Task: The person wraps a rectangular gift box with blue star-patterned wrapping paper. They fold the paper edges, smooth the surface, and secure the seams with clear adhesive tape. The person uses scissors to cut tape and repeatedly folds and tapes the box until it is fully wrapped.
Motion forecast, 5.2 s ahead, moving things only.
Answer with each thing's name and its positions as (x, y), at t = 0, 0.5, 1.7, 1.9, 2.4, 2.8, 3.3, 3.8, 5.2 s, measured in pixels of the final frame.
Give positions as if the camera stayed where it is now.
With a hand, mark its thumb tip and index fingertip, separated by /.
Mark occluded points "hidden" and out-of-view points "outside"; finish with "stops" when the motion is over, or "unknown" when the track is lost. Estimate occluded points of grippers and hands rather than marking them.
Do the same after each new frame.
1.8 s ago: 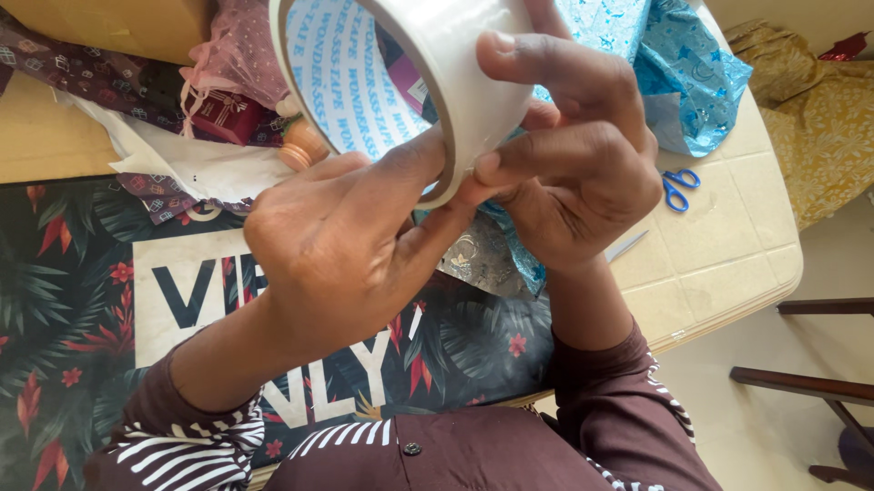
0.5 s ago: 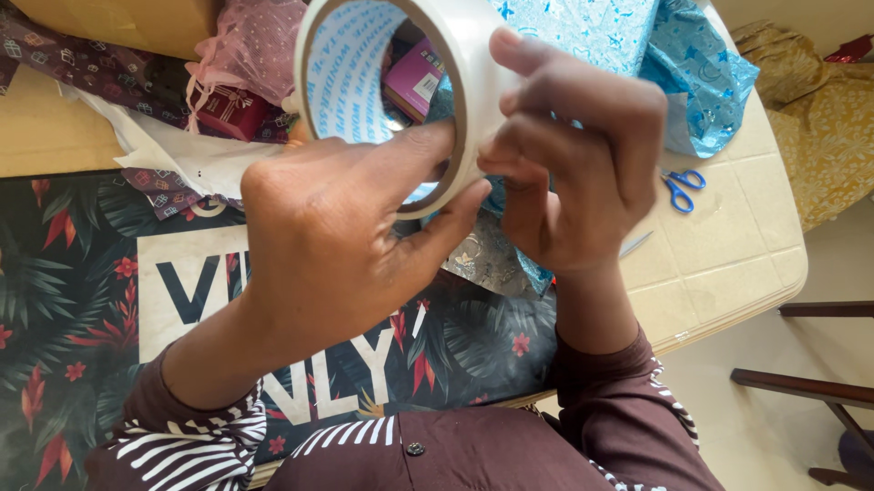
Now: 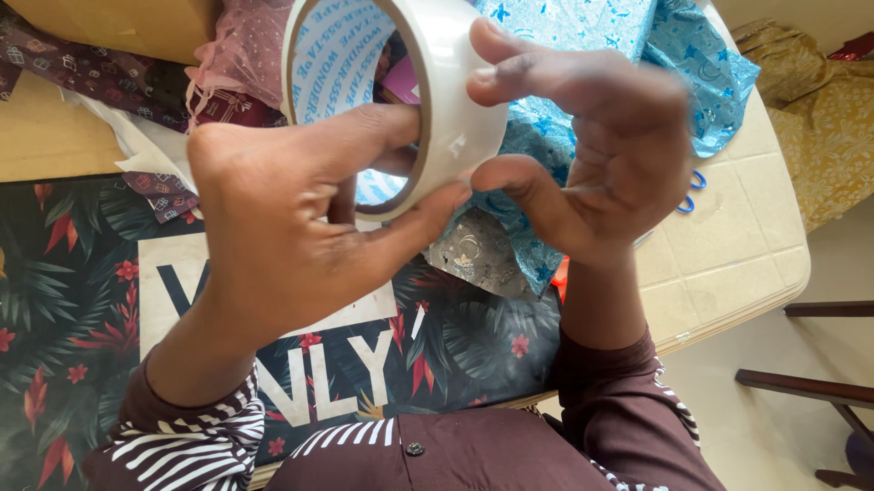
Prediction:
clear adhesive tape roll: (396, 102) (399, 102) (417, 97) (418, 96) (400, 90) (475, 156) (486, 185) (482, 203) (503, 235)
left hand: (453, 188)/(426, 133) (471, 177)/(449, 126) (467, 181)/(432, 119) (463, 189)/(431, 134) (476, 156)/(424, 97) (496, 234)/(456, 69) (512, 241)/(480, 61) (516, 241)/(477, 74) (484, 288)/(545, 164)
right hand: (470, 169)/(509, 104) (474, 122)/(496, 109) (493, 197)/(547, 117) (508, 176)/(552, 123) (534, 111)/(533, 116) (530, 79)/(543, 73) (515, 139)/(553, 82) (507, 126)/(559, 48) (552, 127)/(601, 24)

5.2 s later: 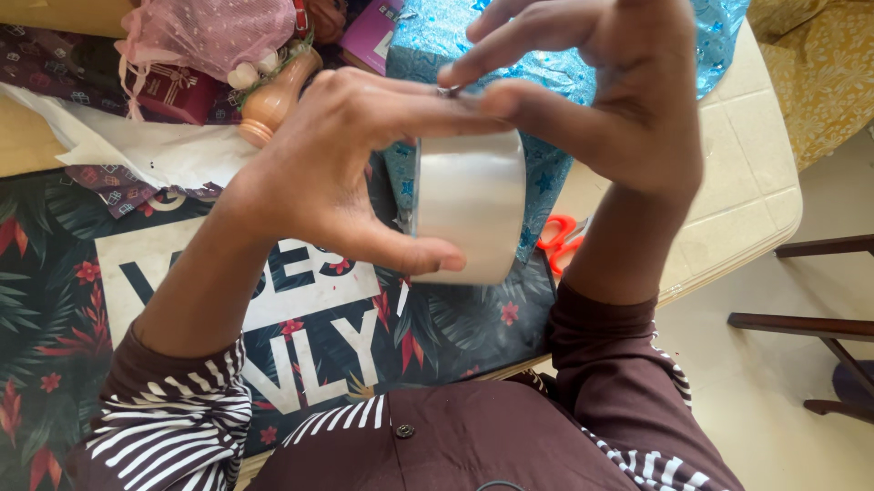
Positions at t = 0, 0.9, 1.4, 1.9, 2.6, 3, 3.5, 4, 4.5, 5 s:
clear adhesive tape roll: (464, 202) (485, 210) (487, 223) (501, 229) (493, 298) (486, 293) (479, 290) (485, 280) (481, 271) (471, 269)
orange-handled scissors: (567, 240) (567, 240) (567, 240) (638, 245) (677, 284) (655, 258) (642, 251) (632, 230) (622, 235) (574, 245)
left hand: (449, 260)/(502, 121) (482, 270)/(535, 141) (507, 221)/(534, 143) (511, 260)/(540, 140) (484, 356)/(555, 244) (481, 353)/(552, 235) (480, 349)/(546, 231) (486, 338)/(543, 222) (481, 330)/(541, 214) (481, 325)/(538, 216)
right hand: (509, 80)/outside (512, 249)/(502, 246) (617, 232)/(631, 254) (610, 269)/(648, 254) (678, 343)/(700, 259) (679, 313)/(677, 200) (695, 306)/(673, 185) (685, 298)/(680, 172) (682, 308)/(674, 170) (628, 311)/(633, 172)

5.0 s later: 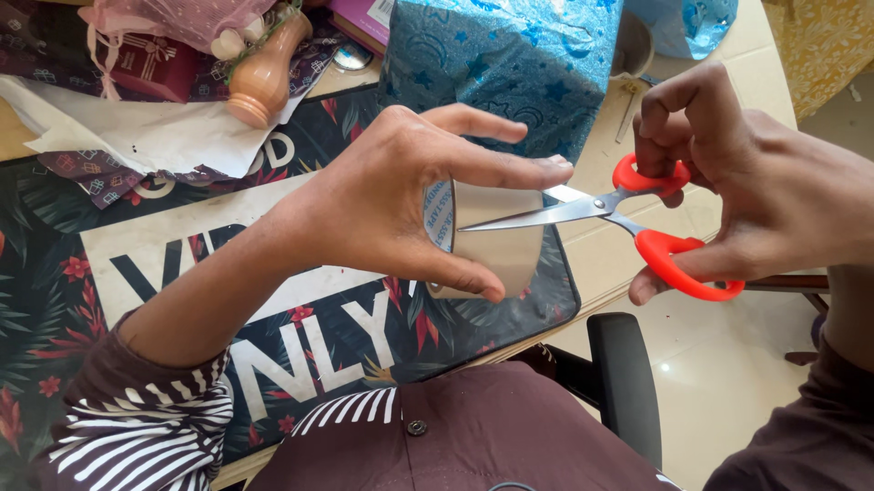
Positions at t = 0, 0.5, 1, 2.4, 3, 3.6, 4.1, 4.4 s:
clear adhesive tape roll: (485, 237) (487, 256) (487, 266) (520, 247) (538, 267) (561, 263) (618, 180) (621, 175)
orange-handled scissors: (610, 206) (624, 232) (622, 237) (630, 204) (642, 214) stops
strip of clear tape: hidden hidden hidden (542, 129) (512, 105) (458, 77) (514, 107) (542, 174)
left hand: (495, 296)/(558, 178) (496, 311)/(556, 198) (491, 312)/(557, 200) (547, 278)/(513, 11) (574, 270)/(477, 67) (466, 106)/(467, 44) (481, 148)/(488, 2) (475, 194)/(533, 110)
right hand: (643, 279)/(654, 132) (669, 306)/(689, 189) (652, 307)/(674, 190) (625, 228)/(646, 203) (522, 331)/(541, 294) (575, 314)/(574, 270) (609, 214)/(632, 170) (571, 212)/(573, 160)

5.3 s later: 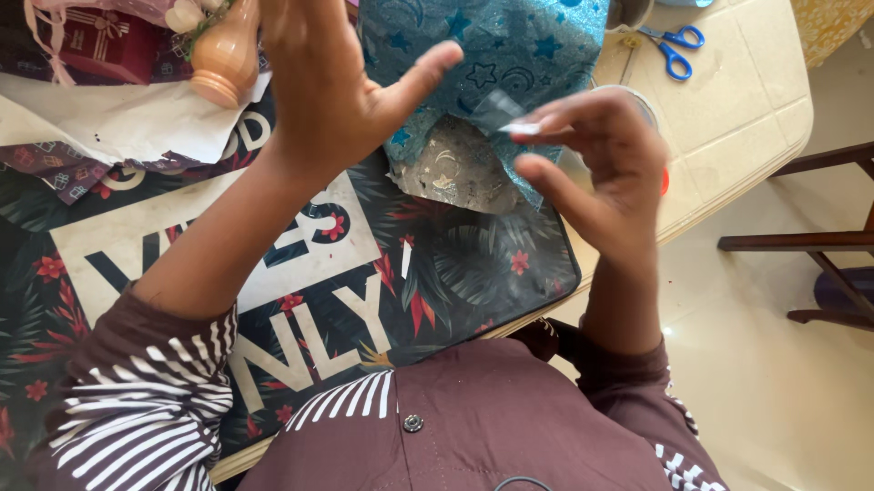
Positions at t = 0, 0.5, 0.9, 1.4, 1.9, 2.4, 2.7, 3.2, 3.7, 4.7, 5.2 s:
gift box in blue star-patterned paper: (485, 57) (477, 51) (474, 57) (470, 65) (475, 67) (470, 62) (472, 64) (481, 57) (475, 62) (474, 76) (481, 74)
strip of clear tape: (505, 115) hidden hidden hidden (450, 123) hidden hidden hidden hidden hidden hidden
left hand: (437, 57)/outside (434, 73)/outside (437, 79)/outside (435, 88)/(366, 9) (434, 85)/(370, 15) (438, 82)/(355, 1) (435, 85)/(360, 4) (439, 80)/outside (440, 89)/(358, 4) (433, 94)/(370, 31) (433, 97)/(371, 33)
right hand: (518, 163)/(543, 129) (462, 147)/(476, 129) (454, 126)/(473, 118) (454, 114)/(472, 113) (459, 123)/(462, 123) (459, 112)/(463, 113) (456, 112)/(466, 112) (458, 93)/(460, 107) (468, 106)/(462, 107) (450, 140)/(450, 102) (466, 98)/(483, 128)

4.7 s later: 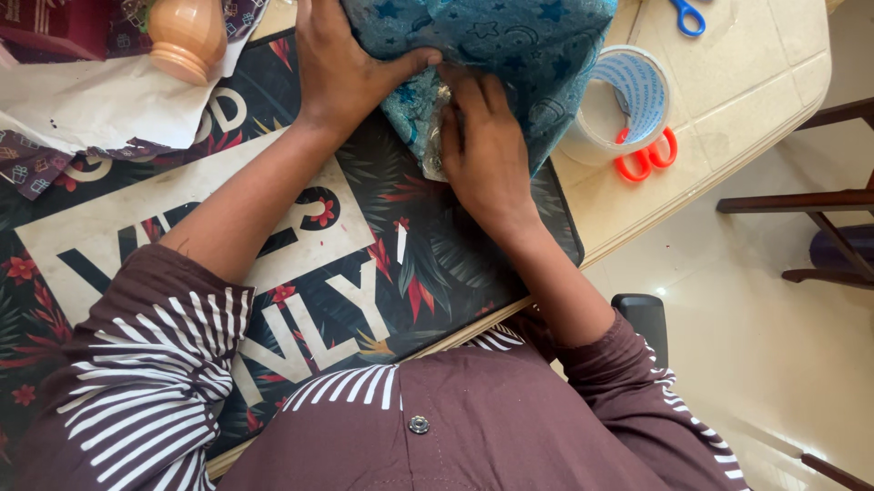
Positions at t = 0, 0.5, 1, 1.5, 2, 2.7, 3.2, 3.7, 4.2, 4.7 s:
gift box in blue star-patterned paper: (478, 34) (485, 32) (482, 32) (483, 20) outside outside outside outside stops
left hand: (428, 55)/outside (428, 60)/outside (427, 60)/outside (430, 55)/outside (436, 48)/outside (435, 41)/outside (436, 47)/outside (432, 47)/outside (438, 61)/outside (454, 105)/(474, 85)
right hand: (449, 108)/(449, 65) (466, 61)/(484, 96) (471, 70)/(490, 95) (476, 71)/(486, 93) (451, 56)/(484, 76) (486, 47)/(504, 74) outside/(869, 197) outside (840, 258)/outside (557, 118)/(594, 97)

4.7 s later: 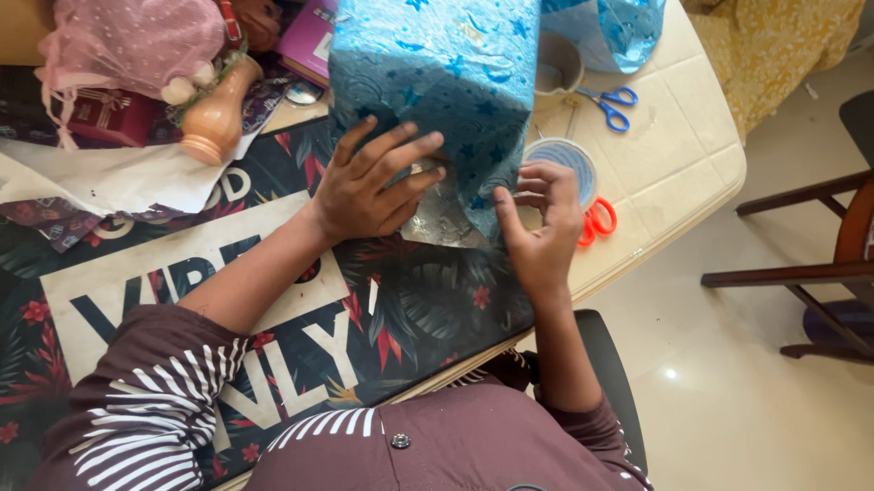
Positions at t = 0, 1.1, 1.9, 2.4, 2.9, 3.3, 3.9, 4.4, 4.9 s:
gift box in blue star-patterned paper: (434, 82) (436, 105) (428, 105) (433, 101) (431, 105) (423, 109) (428, 112) (426, 104) (424, 105)
left hand: (421, 184)/(434, 169) (470, 214)/(487, 193) (490, 224)/(495, 185) (481, 210)/(472, 201) (502, 173)/(475, 157) (453, 168)/(448, 162) (428, 150)/(421, 152) (423, 142)/(407, 146) (417, 141)/(401, 145)
right hand: (502, 190)/(527, 173) (497, 222)/(549, 182) (507, 203)/(542, 188) (492, 188)/(510, 184) (453, 214)/(471, 209) (440, 229)/(451, 225) (467, 138)/(510, 88) (475, 129)/(511, 84) (458, 127)/(507, 90)

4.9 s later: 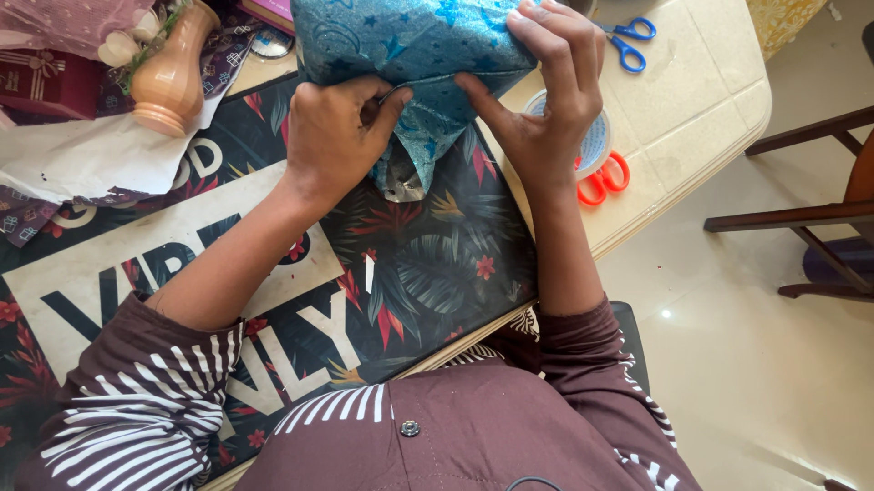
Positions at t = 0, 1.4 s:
left hand: (409, 92)/(391, 98) (401, 120)/(294, 60)
right hand: (457, 73)/(515, 22) (409, 81)/(513, 20)

